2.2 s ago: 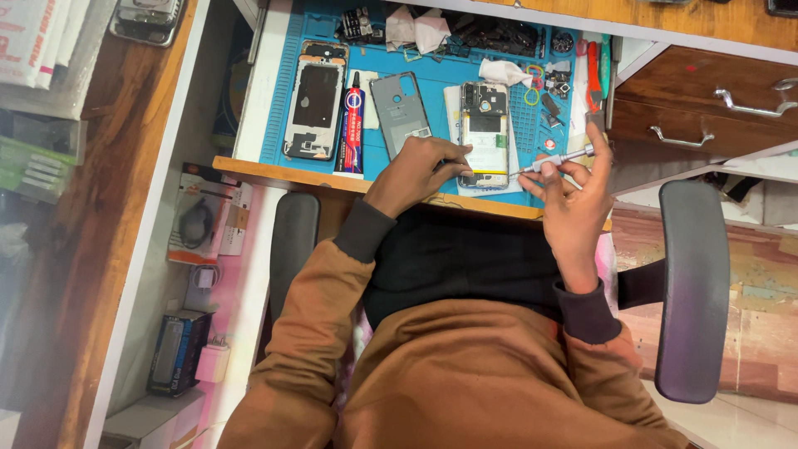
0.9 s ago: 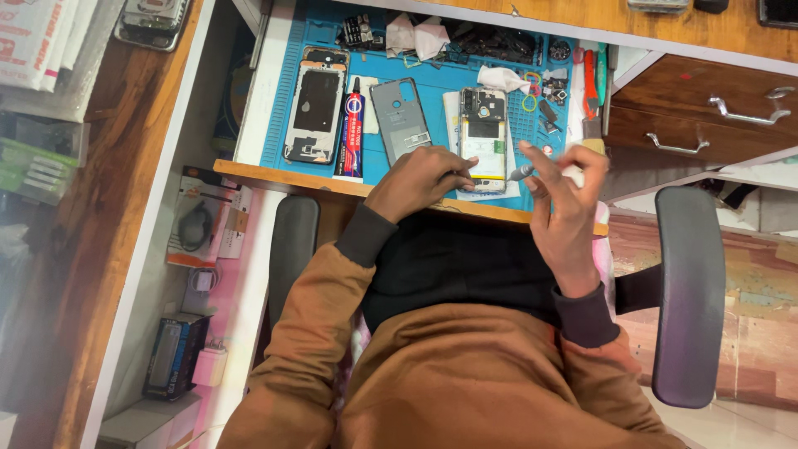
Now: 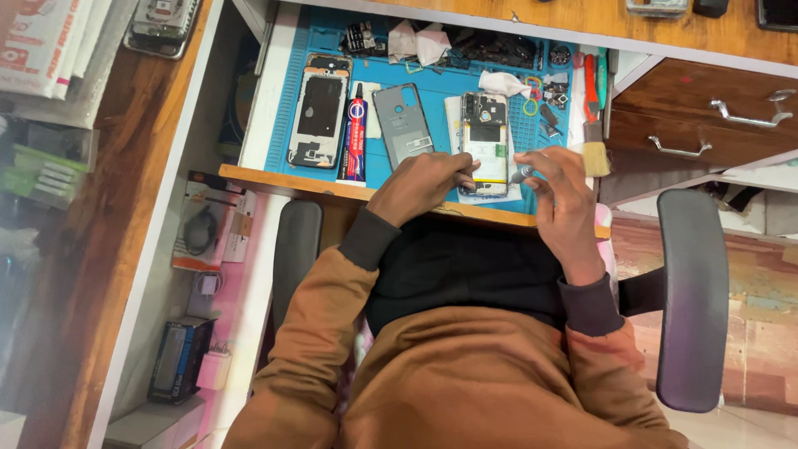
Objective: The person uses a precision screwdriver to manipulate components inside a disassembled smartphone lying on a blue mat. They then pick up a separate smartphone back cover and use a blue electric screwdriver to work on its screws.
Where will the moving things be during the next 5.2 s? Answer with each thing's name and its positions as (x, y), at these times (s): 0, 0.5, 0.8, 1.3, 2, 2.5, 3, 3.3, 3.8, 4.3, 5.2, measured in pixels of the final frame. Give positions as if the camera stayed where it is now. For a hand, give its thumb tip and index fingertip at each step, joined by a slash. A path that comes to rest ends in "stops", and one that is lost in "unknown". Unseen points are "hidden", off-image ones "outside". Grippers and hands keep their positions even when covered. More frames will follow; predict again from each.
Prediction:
silver precision screwdriver: (524, 172) (520, 169) (512, 171) (519, 171) (529, 164) (508, 169) (512, 168) (531, 166) (510, 171) (507, 173) (492, 179)
left hand: (465, 177)/(470, 165) (459, 175)/(463, 167) (458, 175)/(454, 171) (462, 181)/(464, 168) (467, 190)/(462, 183) (467, 189)/(464, 181) (469, 189)/(465, 182) (464, 178)/(462, 171) (463, 173)/(455, 166) (460, 165)/(453, 160) (460, 170)/(460, 156)
right hand: (528, 175)/(521, 153) (520, 175)/(519, 146) (505, 180)/(516, 142) (524, 173)/(519, 143) (527, 165)/(577, 118) (501, 174)/(540, 130) (506, 174)/(548, 128) (525, 167)/(566, 125) (507, 174)/(535, 129) (509, 175)/(531, 130) (483, 186)/(491, 147)

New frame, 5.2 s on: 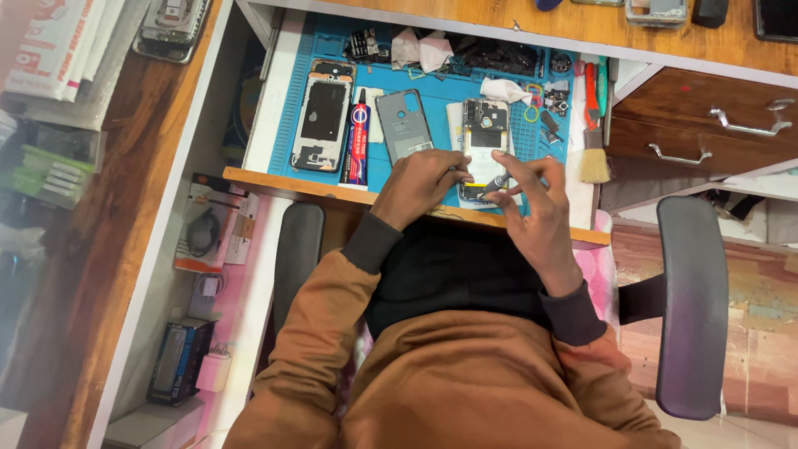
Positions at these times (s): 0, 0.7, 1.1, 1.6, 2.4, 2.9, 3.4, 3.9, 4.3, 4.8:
silver precision screwdriver: (497, 185) (486, 186) (490, 188) (532, 157) (523, 151) (525, 150) (525, 150) (515, 152) stops
left hand: (465, 175)/(465, 161) (466, 177)/(467, 161) (467, 179)/(467, 164) (476, 179)/(470, 173) (482, 174)/(473, 165) (482, 171)/(472, 163) (478, 166)/(468, 157) (476, 169)/(466, 160) stops
right hand: (488, 192)/(496, 153) (506, 192)/(476, 164) (499, 194)/(487, 160) (526, 161)/(565, 117) (523, 154)/(564, 110) (529, 152)/(568, 112) (522, 156)/(567, 112) (510, 155)/(559, 114) stops

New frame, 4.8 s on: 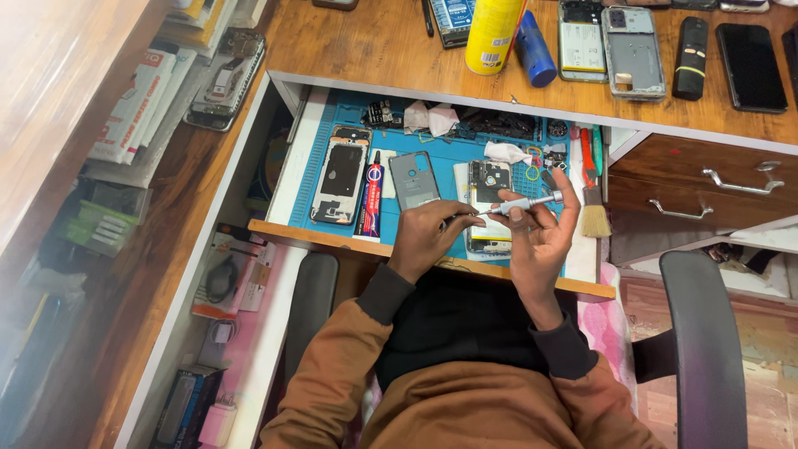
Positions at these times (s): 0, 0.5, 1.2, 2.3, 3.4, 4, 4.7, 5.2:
silver precision screwdriver: (517, 206) (569, 180) (547, 185) (544, 150) (529, 157) stops
left hand: (478, 220)/(473, 212) (476, 227)/(472, 220) (488, 240)/(483, 233) (481, 230)/(476, 212) (484, 237)/(473, 226) stops
right hand: (512, 208)/(554, 172) (562, 180)/(601, 152) (538, 187)/(566, 164) (536, 144)/(561, 132) (514, 152)/(545, 134) (511, 155)/(545, 131) (519, 168)/(550, 137) (518, 169)/(552, 133)

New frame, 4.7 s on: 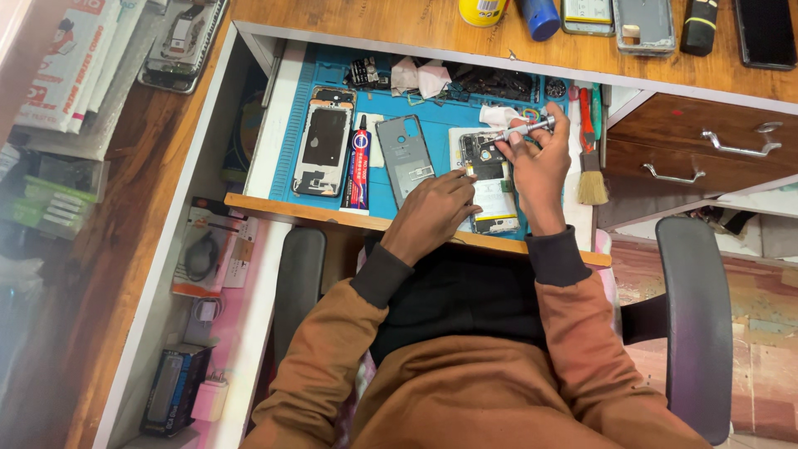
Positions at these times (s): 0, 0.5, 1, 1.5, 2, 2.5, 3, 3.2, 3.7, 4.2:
silver precision screwdriver: (520, 130) (519, 129) (511, 126) (490, 125) (496, 118) (496, 120) (553, 155) (516, 172) (509, 174) (508, 175)
left hand: (478, 210)/(468, 198) (479, 211)/(469, 197) (478, 210)/(470, 196) (478, 210)/(471, 196) (478, 209)/(471, 195) (479, 210)/(470, 197) (478, 191)/(462, 193) stops
right hand: (514, 138)/(548, 104) (513, 139)/(549, 100) (510, 136)/(536, 87) (506, 136)/(479, 91) (493, 128)/(495, 91) (498, 131)/(491, 89) (546, 157)/(604, 124) (510, 178)/(558, 137) (499, 181)/(545, 135) (499, 181)/(544, 136)

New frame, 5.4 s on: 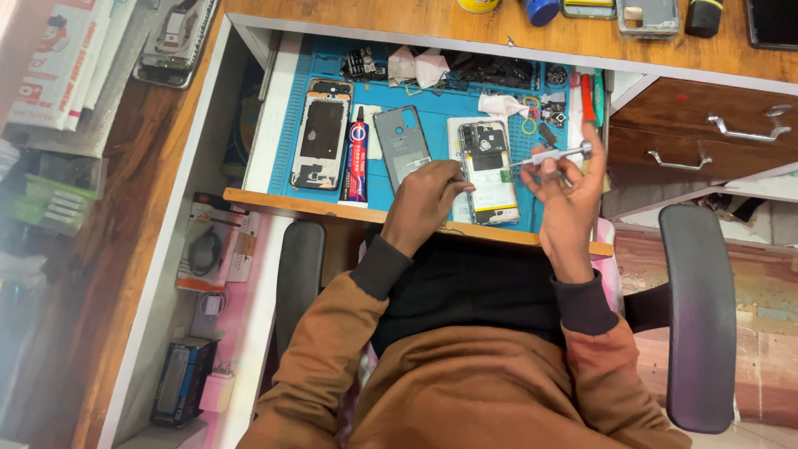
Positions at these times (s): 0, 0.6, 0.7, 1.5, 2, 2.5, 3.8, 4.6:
silver precision screwdriver: (549, 156) (528, 157) (520, 150) (534, 152) (544, 192) (539, 192) (519, 196) (515, 201)
left hand: (468, 184)/(461, 174) (473, 191)/(460, 190) (474, 190)/(463, 188) (469, 186)/(459, 171) (467, 185)/(458, 166) (468, 184)/(457, 169) (467, 186)/(457, 176) (465, 198)/(451, 194)
right hand: (546, 162)/(586, 128) (525, 163)/(565, 130) (517, 153)/(556, 116) (533, 153)/(575, 119) (543, 191)/(577, 151) (535, 196)/(567, 154) (512, 201)/(522, 165) (517, 200)/(518, 171)

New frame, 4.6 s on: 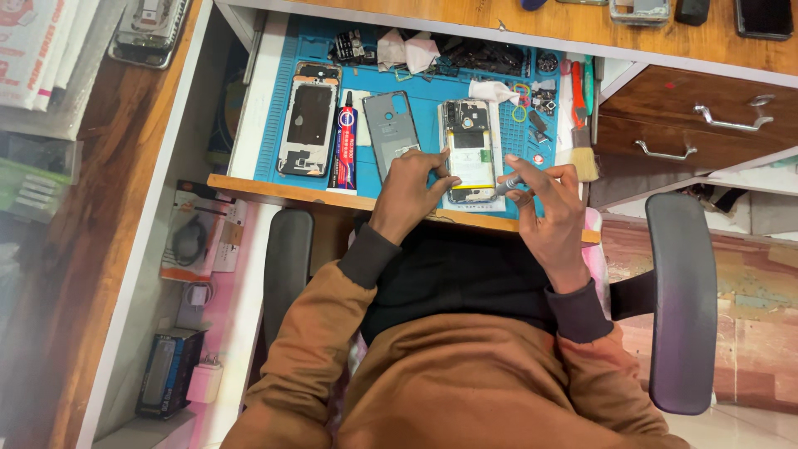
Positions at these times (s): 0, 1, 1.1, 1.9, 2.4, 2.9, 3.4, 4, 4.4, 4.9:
silver precision screwdriver: (507, 186) (507, 159) (503, 160) (496, 167) (495, 167) (496, 169) (546, 108) (483, 65) (480, 65) (465, 69)
left hand: (457, 184)/(442, 180) (464, 182)/(453, 175) (465, 183)/(455, 170) (466, 184)/(458, 168) (466, 184)/(458, 169) (466, 188)/(458, 169) (452, 157)/(445, 149) (467, 191)/(466, 154) stops
right hand: (509, 186)/(511, 155) (505, 162)/(545, 121) (499, 163)/(540, 120) (490, 170)/(528, 130) (492, 173)/(530, 134) (491, 174)/(529, 134) (539, 111)/(585, 75) (470, 68)/(500, 18) (466, 71)/(490, 21) (463, 80)/(463, 28)

